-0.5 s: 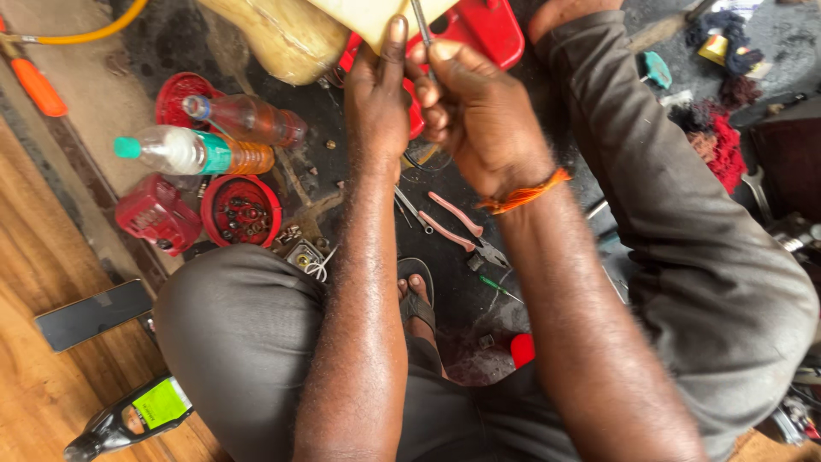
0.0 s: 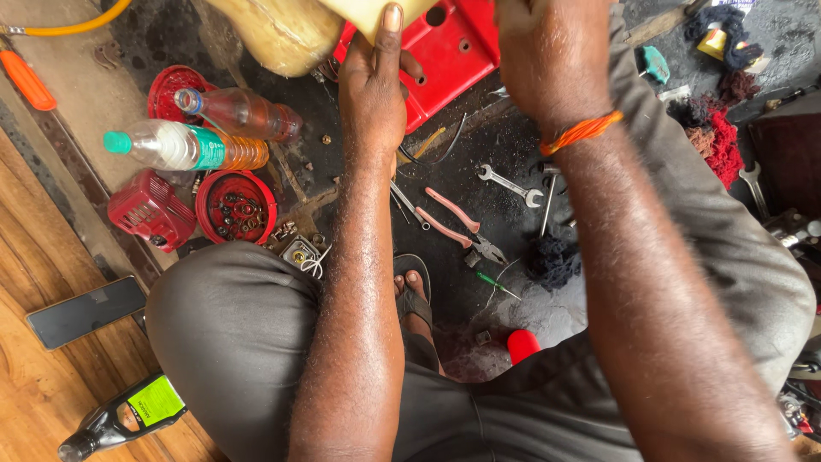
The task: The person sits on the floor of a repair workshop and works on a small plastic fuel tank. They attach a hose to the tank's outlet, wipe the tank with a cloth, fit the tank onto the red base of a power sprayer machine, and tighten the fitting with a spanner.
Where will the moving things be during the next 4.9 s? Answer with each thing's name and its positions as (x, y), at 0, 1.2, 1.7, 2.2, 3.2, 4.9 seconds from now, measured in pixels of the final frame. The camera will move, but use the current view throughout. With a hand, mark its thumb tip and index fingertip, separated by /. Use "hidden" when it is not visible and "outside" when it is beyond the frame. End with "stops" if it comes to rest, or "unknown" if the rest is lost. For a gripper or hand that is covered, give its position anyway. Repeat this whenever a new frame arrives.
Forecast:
small cream plastic fuel tank: (368, 10) (368, 11) outside outside outside outside
steel ring spanner: hidden hidden (445, 6) outside outside hidden
left hand: (393, 17)/(410, 30) (388, 15)/(410, 37) (382, 15)/(404, 38) (374, 19)/(370, 10) (389, 29)/(387, 42) (370, 12)/(384, 36)

